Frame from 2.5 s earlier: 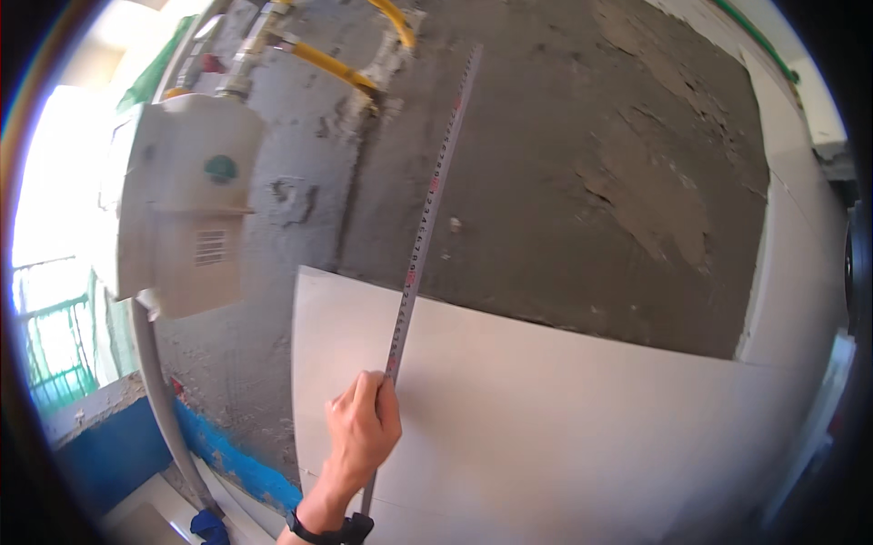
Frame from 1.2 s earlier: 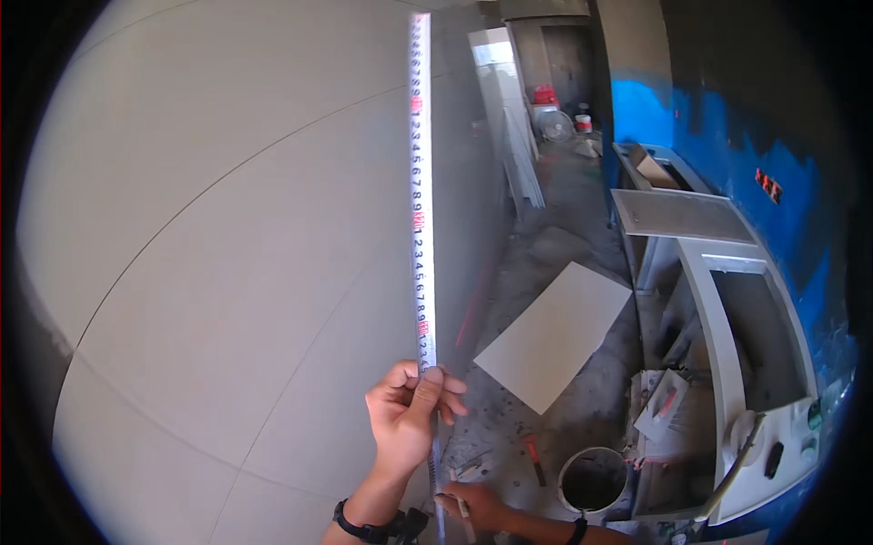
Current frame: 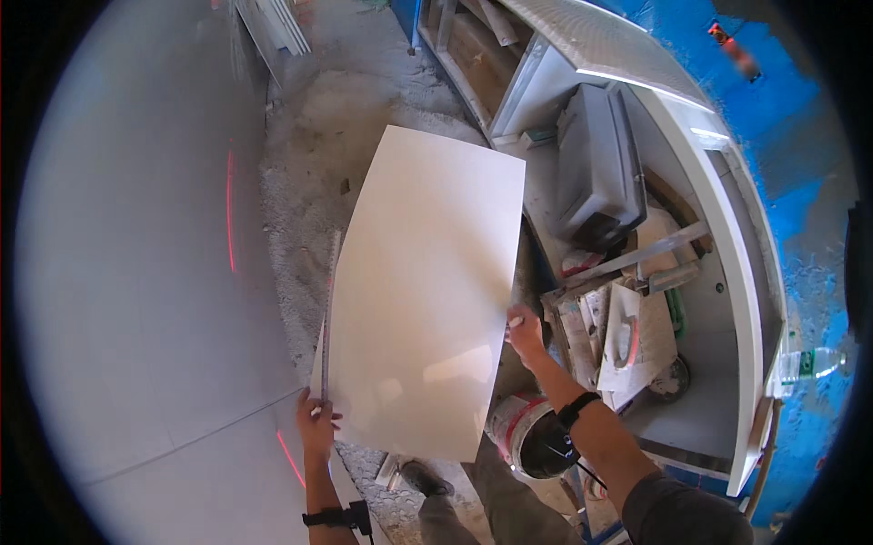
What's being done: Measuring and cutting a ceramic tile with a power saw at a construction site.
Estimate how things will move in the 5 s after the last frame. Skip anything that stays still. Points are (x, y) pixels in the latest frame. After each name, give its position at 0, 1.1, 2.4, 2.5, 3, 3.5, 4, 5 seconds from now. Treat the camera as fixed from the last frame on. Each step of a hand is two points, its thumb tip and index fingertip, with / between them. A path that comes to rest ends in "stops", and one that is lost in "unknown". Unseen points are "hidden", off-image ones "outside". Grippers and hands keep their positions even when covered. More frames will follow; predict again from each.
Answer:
steel tape measure: (329, 327) (345, 279) (357, 169) (355, 169) (357, 171) stops
large white ceramic tile: (423, 293) (416, 284) (408, 256) stops
white marking pen: (514, 323) (514, 292) (463, 163) (461, 158) (462, 143) (460, 142) (457, 140) (453, 137)
left hand: (328, 406)/(326, 405) (337, 370)/(341, 377) (301, 200)/(301, 207) (300, 199)/(300, 206) (299, 200)/(299, 207) (295, 201)/(291, 208) stops
right hand: (507, 318)/(505, 313) (505, 288)/(510, 271) (445, 154)/(444, 155) (440, 154)/(440, 155) (438, 142)/(439, 144) (438, 142)/(440, 144) (435, 137)/(437, 140) (434, 136)/(436, 140)

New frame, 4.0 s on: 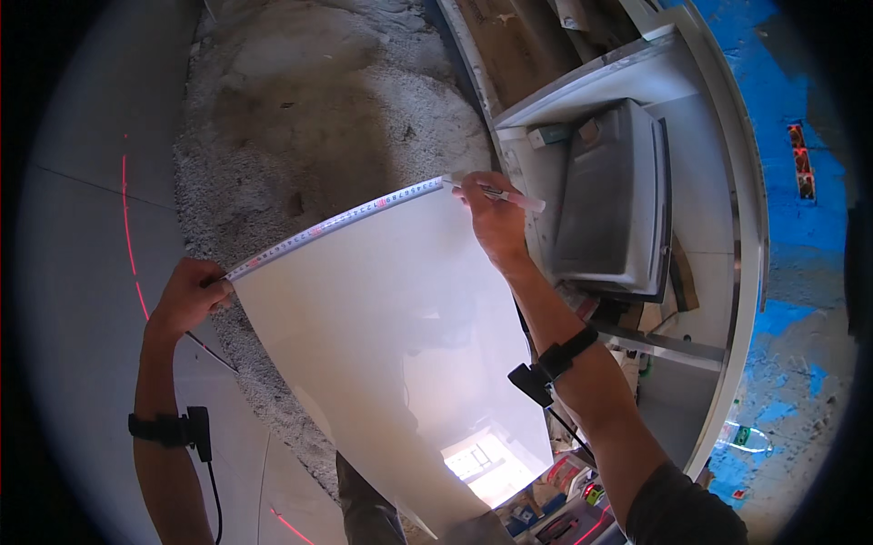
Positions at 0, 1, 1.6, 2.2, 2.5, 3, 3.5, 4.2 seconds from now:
steel tape measure: (334, 222) (332, 219) (332, 218) (332, 217) (345, 254) (336, 223) (351, 263) (350, 261)
white marking pen: (501, 195) (494, 187) (489, 185) (488, 183) (501, 214) (497, 178) (509, 214) (501, 223)
left hand: (227, 287)/(225, 294) (226, 285)/(223, 292) (228, 285)/(225, 293) (226, 283)/(224, 291) (241, 320)/(235, 327) (230, 290)/(226, 299) (244, 330)/(241, 338) (248, 333)/(247, 341)
right hand: (466, 181)/(464, 181) (462, 177)/(462, 180) (461, 180)/(459, 180) (463, 180)/(458, 177) (472, 209)/(470, 206) (465, 179)/(464, 179) (478, 214)/(477, 214) (473, 219)/(471, 221)

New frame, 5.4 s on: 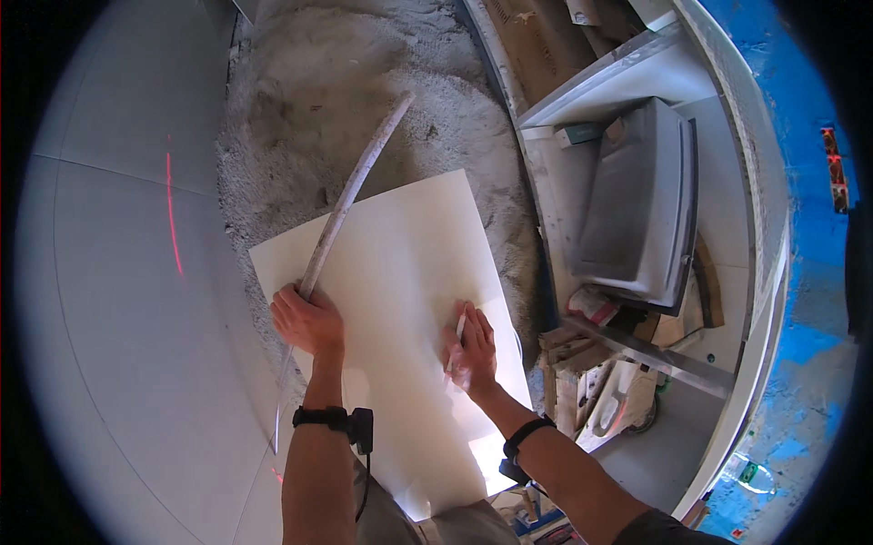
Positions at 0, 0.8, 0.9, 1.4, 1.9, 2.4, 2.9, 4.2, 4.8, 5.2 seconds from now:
white marking pen: (458, 338) (455, 345) (455, 345) (454, 344) (455, 344) (456, 345) (455, 345) (422, 262) (417, 263) (412, 268)
right hand: (449, 346)/(449, 327) (447, 347)/(448, 327) (446, 347)/(447, 327) (445, 348)/(447, 328) (447, 347)/(448, 328) (445, 347)/(448, 328) (446, 348)/(447, 327) (417, 263)/(419, 259) (421, 258)/(419, 252) (407, 270)/(400, 252)

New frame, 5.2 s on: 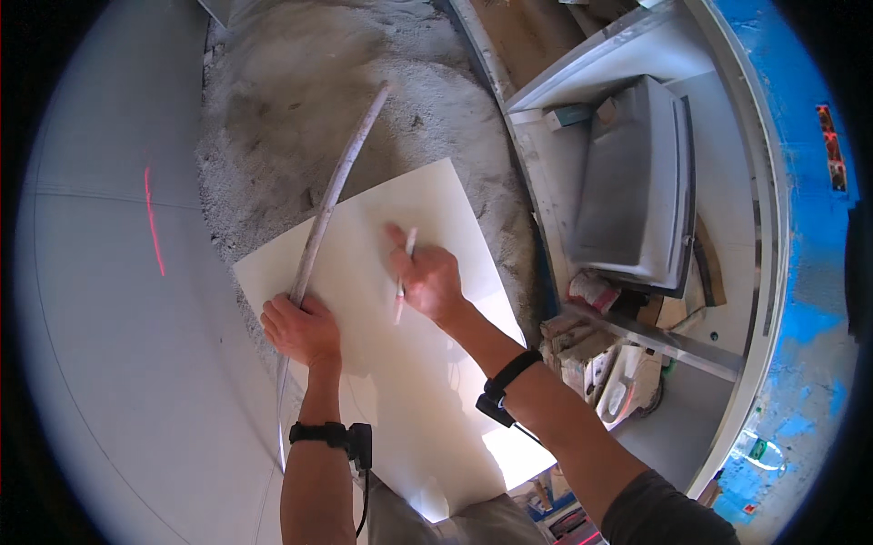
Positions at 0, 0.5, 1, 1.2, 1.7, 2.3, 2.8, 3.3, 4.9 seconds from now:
white marking pen: (405, 268) (429, 251) (484, 331) stops
right hand: (400, 271)/(391, 253) (425, 252)/(428, 248) (475, 327)/(478, 312) stops

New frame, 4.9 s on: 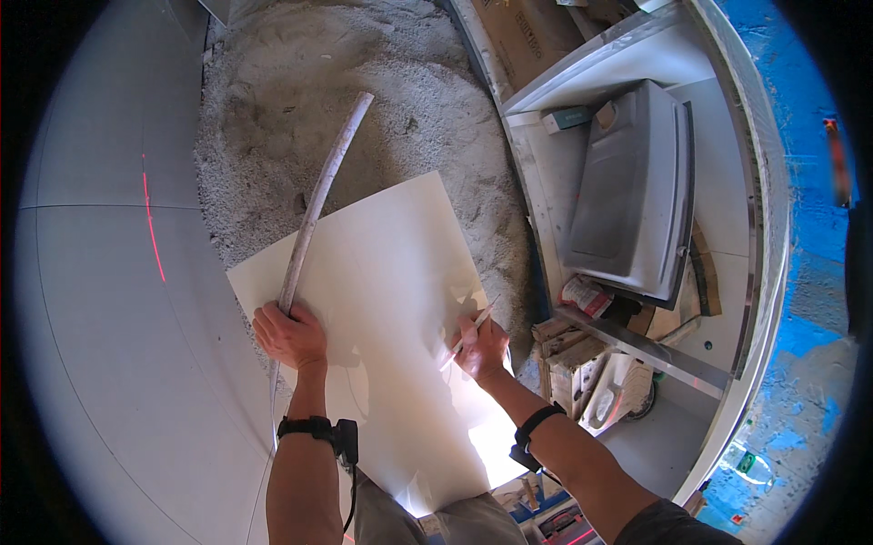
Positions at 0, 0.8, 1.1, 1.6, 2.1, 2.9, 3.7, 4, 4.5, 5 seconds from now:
steel tape measure: (300, 248) (300, 247) (300, 249) (303, 245) (381, 309) (394, 312) (385, 324) (384, 337) (383, 339) (402, 317)
white marking pen: (467, 337) (467, 335) (466, 336) (467, 332) (467, 336) (427, 189) (414, 212) (395, 270) (393, 247) (460, 312)
left hand: (288, 306)/(279, 309) (288, 308)/(280, 308) (286, 308)/(279, 308) (291, 304)/(282, 306) (388, 312)/(368, 313) (398, 317)/(387, 314) (400, 319)/(388, 316) (410, 319)/(400, 323) (408, 322)/(399, 327) (416, 312)/(404, 313)
right hand: (460, 335)/(459, 317) (456, 336)/(460, 317) (453, 336)/(459, 317) (457, 334)/(459, 314) (459, 332)/(461, 316) (409, 193)/(419, 173) (383, 217)/(410, 198) (377, 292)/(394, 266) (365, 270)/(390, 241) (431, 311)/(455, 305)

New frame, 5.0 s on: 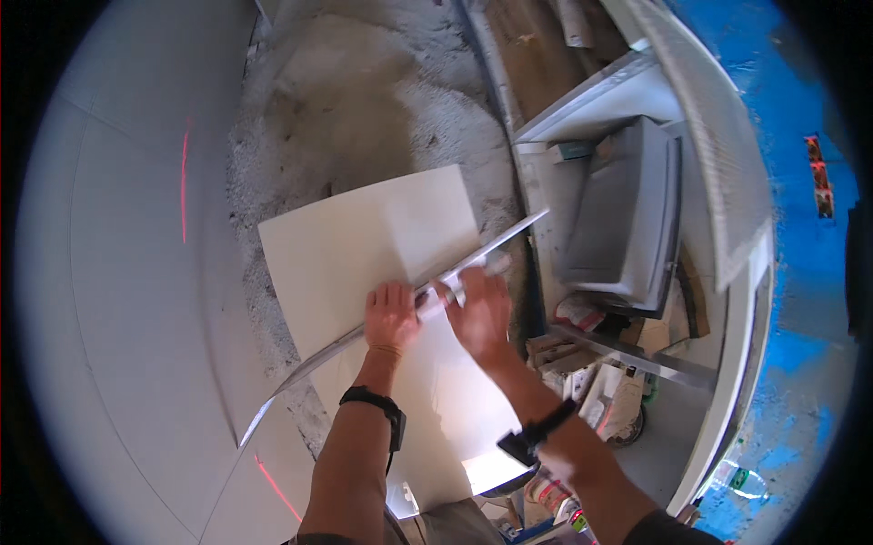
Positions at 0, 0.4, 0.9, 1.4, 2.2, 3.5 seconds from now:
steel tape measure: (406, 300) (457, 330) outside outside hidden hidden
white marking pen: (464, 286) (523, 467) outside outside hidden hidden
left hand: (420, 296)/(409, 295) (434, 392)/(408, 390) outside outside unknown
right hand: (438, 284)/(461, 278) (512, 455)/(528, 454) outside outside unknown

